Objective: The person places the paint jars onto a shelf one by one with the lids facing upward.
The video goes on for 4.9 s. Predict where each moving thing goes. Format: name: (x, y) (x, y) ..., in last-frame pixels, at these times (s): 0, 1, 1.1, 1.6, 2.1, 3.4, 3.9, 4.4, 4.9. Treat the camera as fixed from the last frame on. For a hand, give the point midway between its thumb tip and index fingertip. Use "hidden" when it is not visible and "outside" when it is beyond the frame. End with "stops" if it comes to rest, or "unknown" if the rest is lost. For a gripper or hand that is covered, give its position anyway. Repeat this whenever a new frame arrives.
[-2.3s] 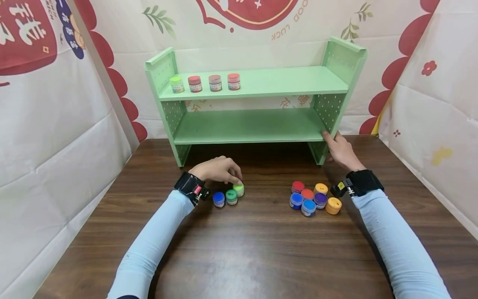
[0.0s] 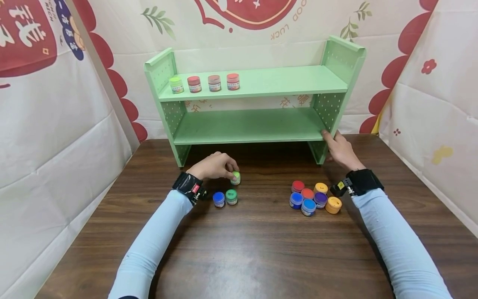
light green paint jar: (235, 178) (236, 173) (236, 173) (236, 162) (244, 126) (253, 84) stops
left hand: (245, 176) (245, 170) (245, 170) (245, 159) (252, 124) (264, 82) (265, 81) (264, 79) (258, 82)

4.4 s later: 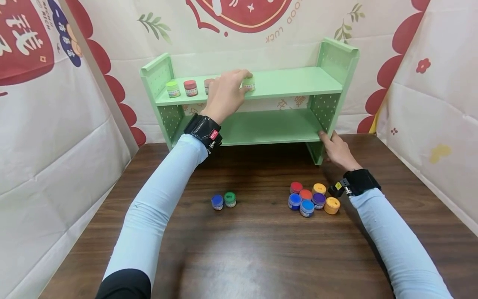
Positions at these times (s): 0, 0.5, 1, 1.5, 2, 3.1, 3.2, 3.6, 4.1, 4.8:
dark green paint jar: (230, 199) (230, 199) (230, 199) (230, 199) (230, 199) (230, 200) (230, 200) (230, 198) (232, 193) (231, 182)
left hand: (259, 82) (253, 85) (250, 102) (247, 138) (241, 156) (241, 193) (240, 193) (240, 193) (242, 188) (241, 177)

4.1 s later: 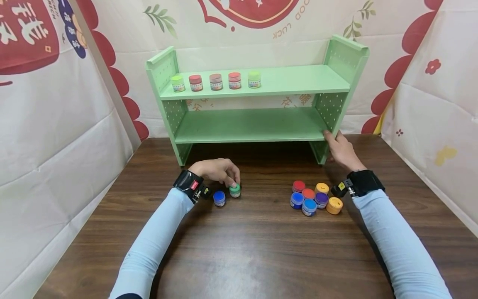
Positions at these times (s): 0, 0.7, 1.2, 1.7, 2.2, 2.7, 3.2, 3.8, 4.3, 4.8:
dark green paint jar: (235, 190) (234, 179) (235, 178) (235, 176) (235, 177) (236, 175) (237, 175) (242, 169) (252, 156) (270, 108)
left hand: (245, 186) (244, 174) (245, 178) (245, 177) (245, 176) (247, 173) (248, 173) (252, 166) (262, 153) (281, 105)

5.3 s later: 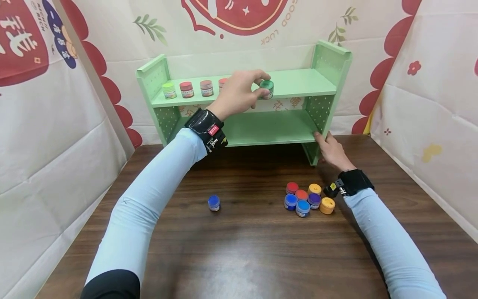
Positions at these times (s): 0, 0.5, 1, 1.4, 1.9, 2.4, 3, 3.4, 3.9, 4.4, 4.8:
left hand: (278, 86) (279, 83) (280, 85) (273, 85) (269, 84) (264, 83) (237, 130) (234, 164) (231, 179) (226, 191) (226, 195)

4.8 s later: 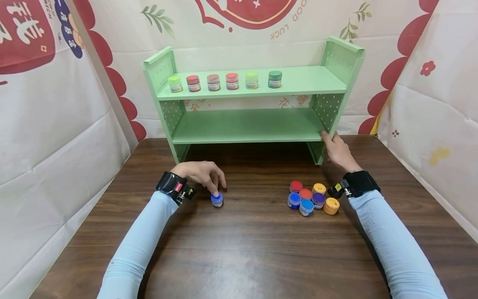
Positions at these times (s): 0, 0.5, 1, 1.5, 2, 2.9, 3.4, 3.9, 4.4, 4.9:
blue paint jar: (217, 199) (217, 199) (221, 197) (226, 185) (229, 179) (230, 180) (231, 178) (232, 176) (234, 170) (250, 162)
left hand: (229, 192) (229, 195) (231, 195) (237, 182) (238, 175) (240, 180) (242, 177) (241, 173) (245, 167) (261, 159)

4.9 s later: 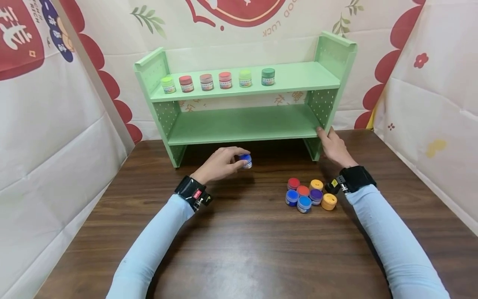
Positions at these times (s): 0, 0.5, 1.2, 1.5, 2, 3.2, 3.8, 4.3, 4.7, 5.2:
blue paint jar: (246, 161) (277, 130) (290, 81) (290, 80) (291, 78) stops
left hand: (257, 158) (289, 127) (303, 78) (304, 76) (305, 77) (303, 72) (265, 113) (209, 119) (186, 120) (168, 126)

